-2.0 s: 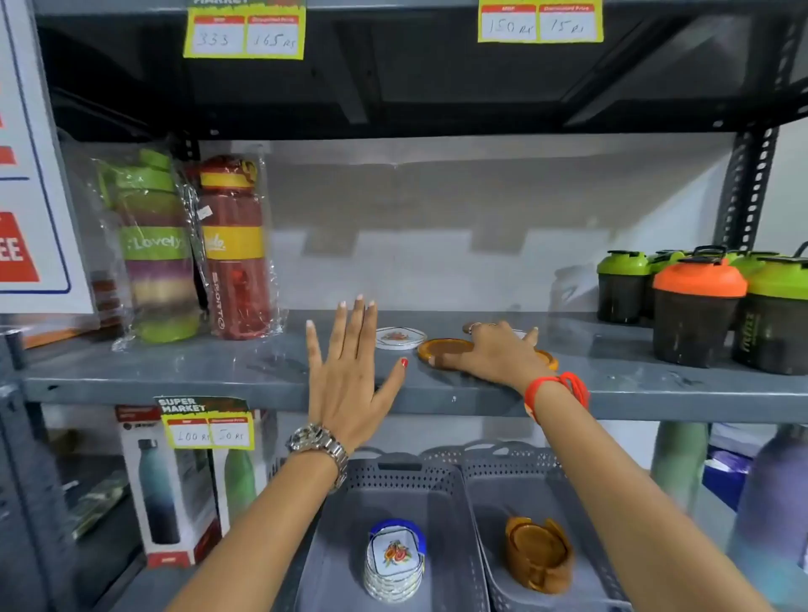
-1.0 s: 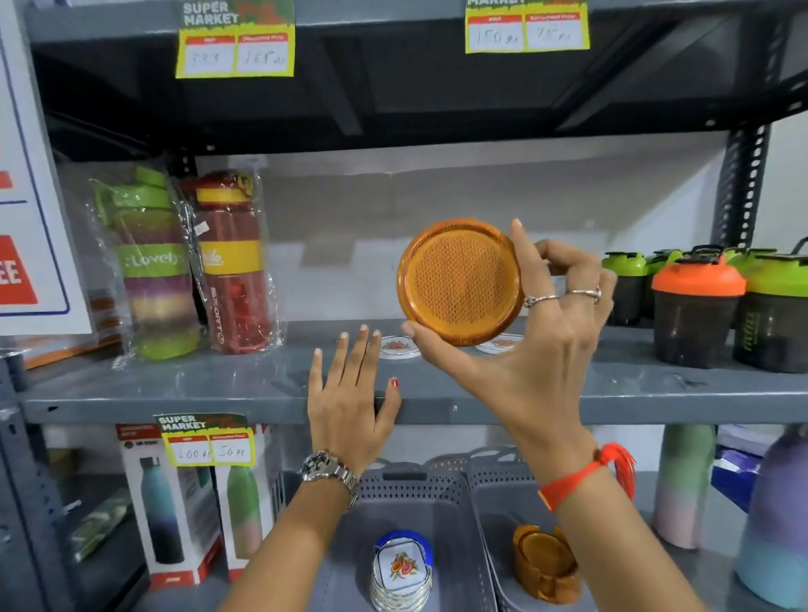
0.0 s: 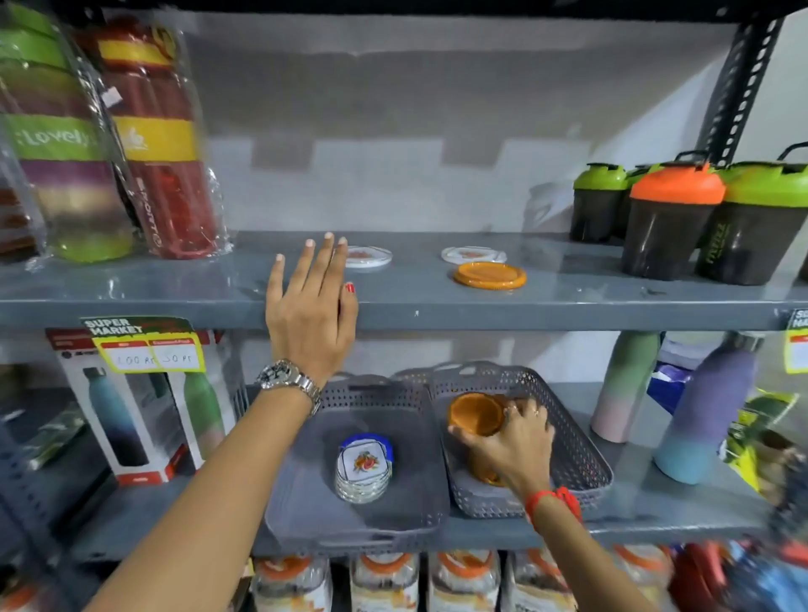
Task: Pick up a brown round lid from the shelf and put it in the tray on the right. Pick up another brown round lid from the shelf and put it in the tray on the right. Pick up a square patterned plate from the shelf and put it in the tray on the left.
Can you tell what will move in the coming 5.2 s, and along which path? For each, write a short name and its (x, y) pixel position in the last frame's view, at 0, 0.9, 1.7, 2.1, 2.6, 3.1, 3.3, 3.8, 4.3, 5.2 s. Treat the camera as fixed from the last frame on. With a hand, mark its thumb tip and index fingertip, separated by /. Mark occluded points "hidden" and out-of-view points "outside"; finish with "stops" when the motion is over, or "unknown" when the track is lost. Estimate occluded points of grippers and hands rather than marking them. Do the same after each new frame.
brown round lid: (476, 415) (488, 447) (487, 445) (487, 445) (487, 445) (487, 445) (487, 445) hidden hidden hidden
brown round lid: (490, 275) (490, 275) (479, 270) (448, 187) (431, 162) (456, 391) (485, 410) (490, 444) (483, 441) (483, 441)
white floral patterned plate: (473, 255) (473, 255) (473, 255) (473, 255) (473, 255) (473, 255) (473, 255) (473, 255) (473, 255) (452, 255)
right hand: (450, 426)/(497, 407) (479, 430)/(510, 426) (459, 266)/(506, 271) (412, 217)/(496, 159) (390, 210)/(495, 132) (439, 418)/(479, 370) (466, 419)/(501, 411) (480, 447)/(511, 439) (470, 355)/(470, 361) (428, 263)/(478, 249)

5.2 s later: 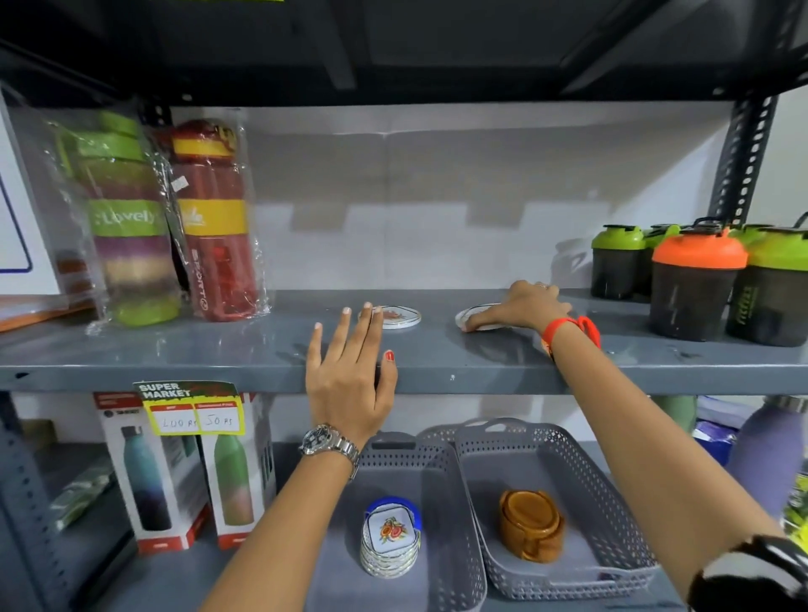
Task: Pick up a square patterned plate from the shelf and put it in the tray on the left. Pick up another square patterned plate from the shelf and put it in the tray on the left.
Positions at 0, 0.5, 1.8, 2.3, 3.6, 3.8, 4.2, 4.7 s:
white floral patterned plate: (481, 317) (456, 278) (370, 551) (383, 525) (388, 519) stops
white floral patterned plate: (394, 317) (394, 317) (394, 317) (394, 317) (392, 314) (392, 303) (441, 233) (487, 186)
right hand: (459, 325)/(505, 310) (416, 319)/(492, 237) (347, 565)/(401, 522) (367, 539)/(408, 485) (368, 317)/(395, 309) (372, 316)/(409, 303) (408, 271)/(479, 211) (422, 272)/(550, 159)

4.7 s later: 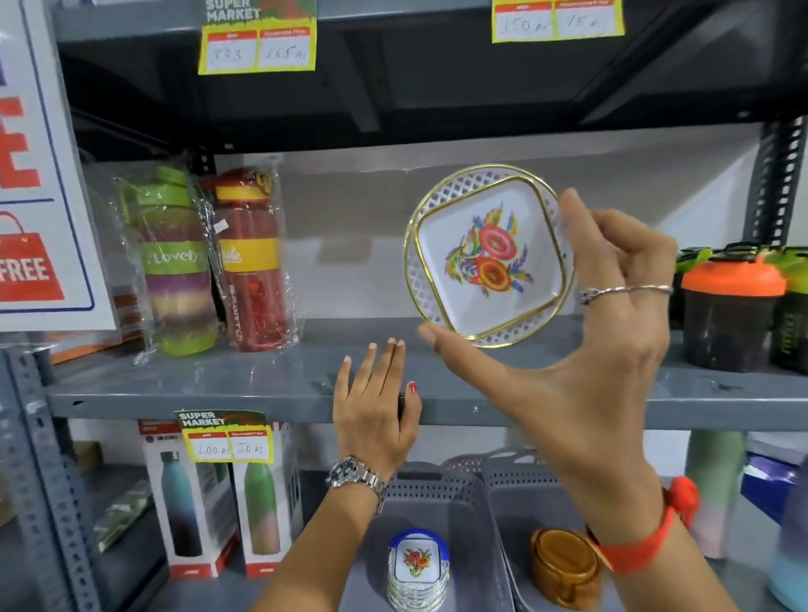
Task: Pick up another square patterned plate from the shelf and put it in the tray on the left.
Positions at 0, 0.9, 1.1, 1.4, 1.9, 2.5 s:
white floral patterned plate: (489, 256) (406, 584) (406, 563) (407, 557) stops
right hand: (439, 315)/(560, 206) (380, 599)/(419, 583) (388, 588)/(432, 547) (392, 605)/(424, 510) (405, 601)/(412, 538) (510, 528)/(533, 473)

